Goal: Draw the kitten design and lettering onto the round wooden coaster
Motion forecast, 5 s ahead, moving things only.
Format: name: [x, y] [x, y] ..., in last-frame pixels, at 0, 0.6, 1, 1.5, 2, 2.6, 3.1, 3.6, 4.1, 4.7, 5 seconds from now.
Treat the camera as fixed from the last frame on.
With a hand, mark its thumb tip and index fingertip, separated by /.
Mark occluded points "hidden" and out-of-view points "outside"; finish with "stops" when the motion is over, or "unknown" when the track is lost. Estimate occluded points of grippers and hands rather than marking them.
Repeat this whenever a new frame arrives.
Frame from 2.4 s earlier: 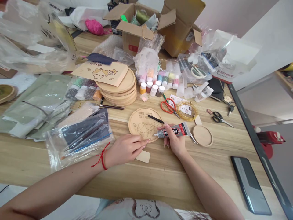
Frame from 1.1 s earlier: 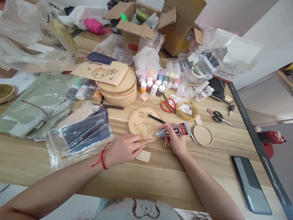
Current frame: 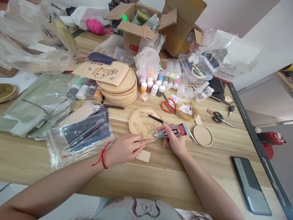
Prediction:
right hand: [165, 125]/[159, 130] [165, 125]/[159, 130] [165, 125]/[159, 130] [165, 125]/[158, 129] [166, 124]/[159, 130] [170, 123]/[165, 129] stops

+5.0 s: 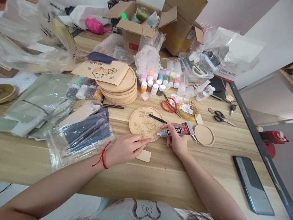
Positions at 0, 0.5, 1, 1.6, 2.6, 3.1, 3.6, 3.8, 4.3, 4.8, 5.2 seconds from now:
B-7000 glue tube: [176, 130] [175, 130] [174, 131] [173, 131] [174, 131] [173, 131] [173, 131] [173, 131] [174, 131] [181, 130] [188, 129]
right hand: [169, 123]/[164, 129] [168, 124]/[164, 130] [166, 124]/[161, 131] [165, 125]/[159, 130] [167, 125]/[163, 131] [165, 125]/[159, 131] [166, 125]/[159, 130] [166, 124]/[160, 129] [167, 124]/[162, 129] [179, 122]/[169, 127] [192, 124]/[179, 118]

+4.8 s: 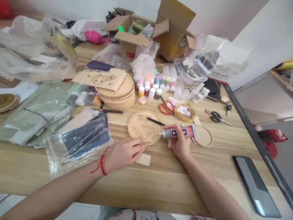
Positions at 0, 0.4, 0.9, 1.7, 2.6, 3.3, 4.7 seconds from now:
B-7000 glue tube: [179, 132] [186, 130] [176, 132] [175, 132] [174, 133] [175, 133] [182, 123]
right hand: [176, 124]/[168, 129] [189, 125]/[177, 120] [169, 128]/[164, 131] [167, 128]/[163, 132] [167, 128]/[164, 132] [167, 127]/[164, 132] [194, 123]/[179, 115]

